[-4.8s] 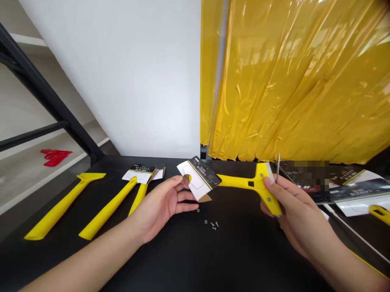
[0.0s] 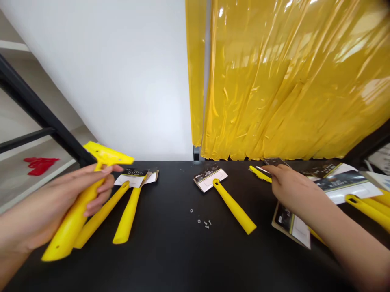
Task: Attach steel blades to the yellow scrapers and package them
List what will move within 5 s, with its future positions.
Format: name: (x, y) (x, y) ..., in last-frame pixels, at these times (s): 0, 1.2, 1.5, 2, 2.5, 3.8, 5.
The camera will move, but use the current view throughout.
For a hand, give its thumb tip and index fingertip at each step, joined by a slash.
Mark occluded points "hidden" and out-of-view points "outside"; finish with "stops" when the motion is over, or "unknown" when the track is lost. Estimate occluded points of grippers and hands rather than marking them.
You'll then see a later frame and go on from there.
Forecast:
small screwdriver: (271, 174) (262, 186) (261, 189) (258, 189) hidden (251, 199) (249, 194)
yellow scraper: hidden (184, 236) (185, 238) (184, 244) (192, 258) stops
steel blade: hidden (257, 174) (252, 182) (249, 184) (238, 219) (212, 226) (212, 228)
yellow clamp plate: (260, 174) (238, 191) (238, 191) (238, 191) (238, 191) (239, 199) (241, 192)
right hand: (273, 177)/(262, 168) (259, 181)/(256, 174) (257, 185)/(256, 186) (253, 188)/(256, 193) (232, 208)/(245, 220) (241, 194)/(233, 190) (243, 195)/(251, 198)

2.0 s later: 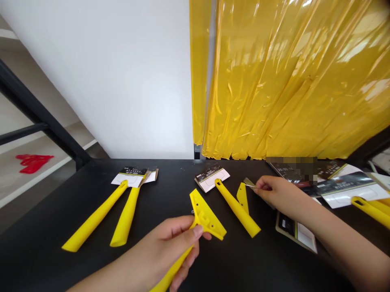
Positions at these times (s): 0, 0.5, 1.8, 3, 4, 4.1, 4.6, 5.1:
small screwdriver: (262, 190) hidden (255, 201) (253, 195) hidden hidden (243, 214) hidden
yellow scraper: (186, 251) (195, 267) (191, 262) (192, 264) (203, 265) (204, 265) (202, 264) (201, 268)
steel blade: (252, 185) (245, 224) (215, 230) (216, 233) (217, 211) stops
yellow clamp plate: (243, 196) (243, 196) (242, 201) (244, 194) (219, 227) (220, 228) (224, 232) (221, 231)
left hand: (205, 223)/(210, 245) (223, 242)/(217, 260) (217, 231)/(209, 252) (220, 233)/(211, 250) (223, 224)/(223, 240) (222, 222)/(223, 241) (218, 221)/(222, 243) (226, 229)/(220, 245)
right hand: (256, 189)/(259, 194) (237, 212)/(251, 225) (245, 196)/(236, 191) (247, 196)/(255, 200) (215, 237)/(231, 236) (215, 239)/(231, 236) (223, 224)/(229, 239) (219, 227)/(231, 238)

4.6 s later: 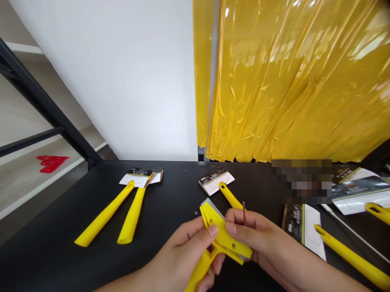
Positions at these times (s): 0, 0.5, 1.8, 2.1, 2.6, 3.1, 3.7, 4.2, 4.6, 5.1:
small screwdriver: (244, 216) hidden (248, 262) (227, 260) (246, 242) (273, 215) (273, 215) (250, 219) (249, 198) (238, 207)
yellow scraper: (204, 263) (203, 267) (172, 233) (173, 239) (176, 244) (187, 251) (185, 252) (171, 238) (169, 233) (173, 235)
steel blade: (221, 215) (221, 214) (195, 184) (198, 188) (200, 193) (209, 203) (208, 203) (190, 187) (186, 182) (192, 188)
yellow clamp plate: (225, 232) (222, 231) (192, 193) (196, 198) (197, 203) (207, 214) (205, 214) (188, 196) (185, 191) (190, 196)
left hand: (220, 221)/(224, 244) (227, 230)/(222, 246) (194, 192)/(189, 217) (198, 198)/(193, 220) (196, 202)/(194, 228) (204, 212)/(204, 226) (208, 213)/(203, 243) (192, 196)/(189, 225) (189, 192)/(187, 217) (194, 196)/(192, 222)
right hand: (224, 225)/(230, 240) (220, 228)/(233, 239) (230, 230)/(208, 218) (230, 234)/(207, 222) (224, 220)/(229, 232) (233, 212)/(230, 227) (238, 217)/(231, 229) (236, 224)/(228, 218) (246, 201)/(244, 194) (233, 205)/(235, 212)

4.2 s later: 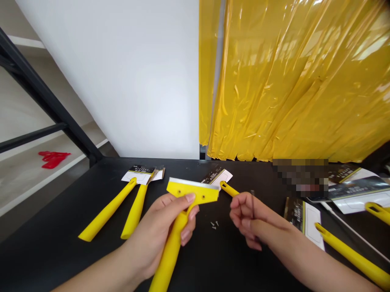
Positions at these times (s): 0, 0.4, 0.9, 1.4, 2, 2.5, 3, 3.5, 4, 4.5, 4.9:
small screwdriver: (253, 216) (252, 196) (241, 204) (249, 207) (251, 211) (258, 203) (252, 200) (261, 202) (262, 209) stops
yellow scraper: (176, 233) (174, 228) (178, 230) (178, 230) (179, 232) (180, 232) (180, 233) (185, 237) (195, 246) stops
steel blade: (194, 183) (190, 179) (196, 184) (196, 184) (196, 186) (197, 188) (198, 189) (200, 192) (214, 208) (216, 210) (213, 207)
yellow clamp plate: (193, 192) (189, 188) (194, 193) (194, 193) (194, 194) (196, 196) (196, 197) (199, 201) (211, 216) (212, 220) (211, 216)
small screw: (217, 223) (217, 223) (217, 223) (223, 221) (230, 220) (232, 211) (231, 212) (231, 215) (222, 223) stops
left hand: (196, 192)/(194, 220) (194, 189)/(191, 213) (198, 193)/(196, 217) (198, 193)/(195, 217) (199, 195)/(195, 218) (200, 197)/(196, 219) (202, 198)/(197, 220) (203, 202)/(199, 221) (212, 219)/(206, 231) (212, 220)/(205, 235) (212, 217)/(207, 237)
right hand: (239, 220)/(231, 215) (249, 198)/(246, 192) (236, 202)/(237, 209) (242, 203)/(243, 211) (242, 210)/(244, 219) (249, 203)/(250, 212) (248, 197)/(250, 205) (256, 198)/(258, 206) (265, 201)/(263, 210) stops

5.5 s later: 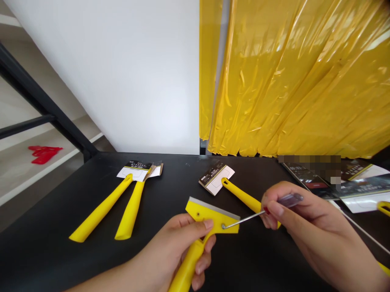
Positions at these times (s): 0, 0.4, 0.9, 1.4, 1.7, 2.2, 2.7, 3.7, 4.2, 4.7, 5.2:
small screwdriver: (267, 211) (269, 210) (267, 212) (267, 213) (263, 216) (254, 212) (250, 210) (259, 204) (258, 208) (254, 212) (271, 212)
yellow scraper: (194, 252) (194, 252) (196, 254) (196, 254) (196, 256) (194, 258) (192, 258) (191, 247) (181, 236) (183, 237) (190, 244)
steel blade: (214, 208) (214, 208) (216, 210) (216, 210) (217, 211) (217, 213) (215, 212) (207, 202) (194, 190) (195, 191) (205, 200)
yellow clamp plate: (211, 218) (211, 218) (213, 221) (213, 221) (214, 222) (214, 224) (211, 223) (205, 213) (192, 198) (194, 199) (203, 209)
small screw: (224, 226) (224, 226) (225, 228) (225, 228) (225, 230) (226, 233) (222, 236) (221, 222) (226, 222) (226, 225) (227, 221)
left hand: (215, 219)/(210, 243) (214, 220)/(209, 243) (215, 223)/(210, 248) (214, 221)/(208, 238) (218, 223)/(210, 251) (223, 228)/(209, 254) (221, 231)/(206, 253) (209, 212)/(203, 238) (199, 199)/(194, 222) (200, 203)/(196, 224) (209, 211)/(203, 232)
right hand: (271, 203)/(267, 212) (272, 201)/(269, 211) (269, 206)/(267, 214) (268, 207)/(266, 214) (264, 210)/(262, 219) (258, 198)/(256, 210) (254, 197)/(251, 209) (262, 192)/(262, 206) (254, 201)/(258, 212) (247, 204)/(252, 219) (267, 206)/(269, 213)

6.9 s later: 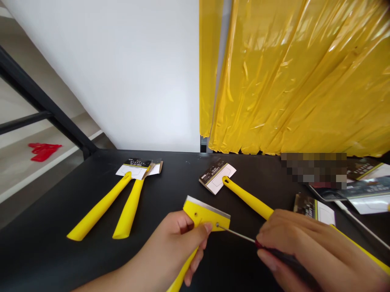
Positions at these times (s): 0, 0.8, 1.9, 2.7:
small screwdriver: (258, 243) (250, 239) (248, 233) (244, 226)
yellow scraper: (190, 256) (189, 234) (188, 234) (184, 231)
steel blade: (208, 206) (204, 199) (203, 197) (200, 193)
yellow clamp plate: (207, 217) (202, 208) (200, 207) (198, 202)
small screw: (218, 225) (212, 217) (210, 213) (207, 208)
left hand: (215, 220)/(203, 248) (211, 212)/(195, 238) (210, 211)/(195, 236) (208, 207)/(194, 230)
right hand: (269, 241)/(260, 249) (257, 242)/(255, 242) (253, 236)/(259, 243) (249, 230)/(254, 247)

